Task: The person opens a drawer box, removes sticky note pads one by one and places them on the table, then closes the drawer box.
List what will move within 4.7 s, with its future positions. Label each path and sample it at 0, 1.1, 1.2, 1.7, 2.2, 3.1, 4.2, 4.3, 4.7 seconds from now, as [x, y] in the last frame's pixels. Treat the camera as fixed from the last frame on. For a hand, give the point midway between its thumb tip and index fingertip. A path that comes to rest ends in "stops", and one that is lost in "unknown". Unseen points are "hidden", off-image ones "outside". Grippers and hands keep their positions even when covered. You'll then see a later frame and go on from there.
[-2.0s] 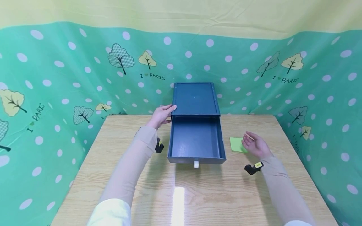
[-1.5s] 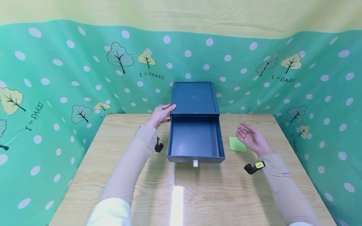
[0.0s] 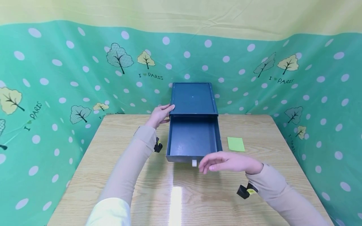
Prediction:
right hand: [202, 170] [193, 174] [193, 174] [189, 172] [188, 171] [189, 171] [188, 167] stops

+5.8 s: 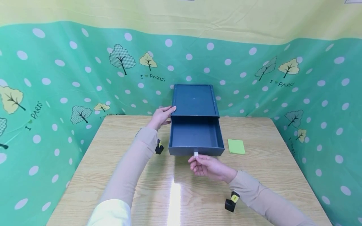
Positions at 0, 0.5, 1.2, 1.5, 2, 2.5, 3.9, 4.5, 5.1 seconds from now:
blue drawer with white pull tab: [196, 135] [195, 134] [196, 132] [196, 131] [196, 130] [196, 129] [195, 127] stops
right hand: [190, 161] [189, 158] [190, 152] [190, 150] [190, 148] [190, 146] [189, 139] [189, 136] [189, 133]

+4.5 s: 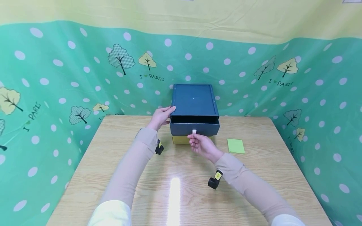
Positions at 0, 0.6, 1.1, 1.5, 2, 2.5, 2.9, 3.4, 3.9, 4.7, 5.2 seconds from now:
right hand: [189, 136] [189, 132] [189, 130] [189, 128] [189, 127] [188, 127] [188, 127] [191, 128] [191, 134] [193, 142] [193, 141]

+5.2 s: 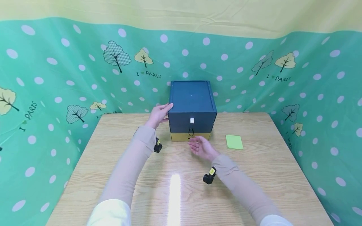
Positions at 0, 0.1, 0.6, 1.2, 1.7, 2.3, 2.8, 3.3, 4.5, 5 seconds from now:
right hand: [191, 138] [191, 138] [189, 134] [188, 134] [187, 134] [187, 135] [187, 137] [187, 139] [187, 144] [187, 146]

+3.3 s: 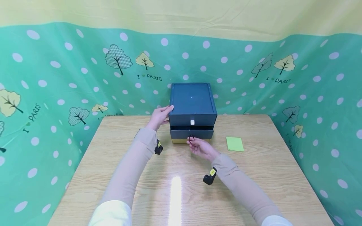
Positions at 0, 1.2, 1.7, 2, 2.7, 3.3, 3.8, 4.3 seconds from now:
right hand: [188, 140] [187, 145] [187, 147] [187, 149] [187, 150] [188, 152] [188, 154] [187, 157]

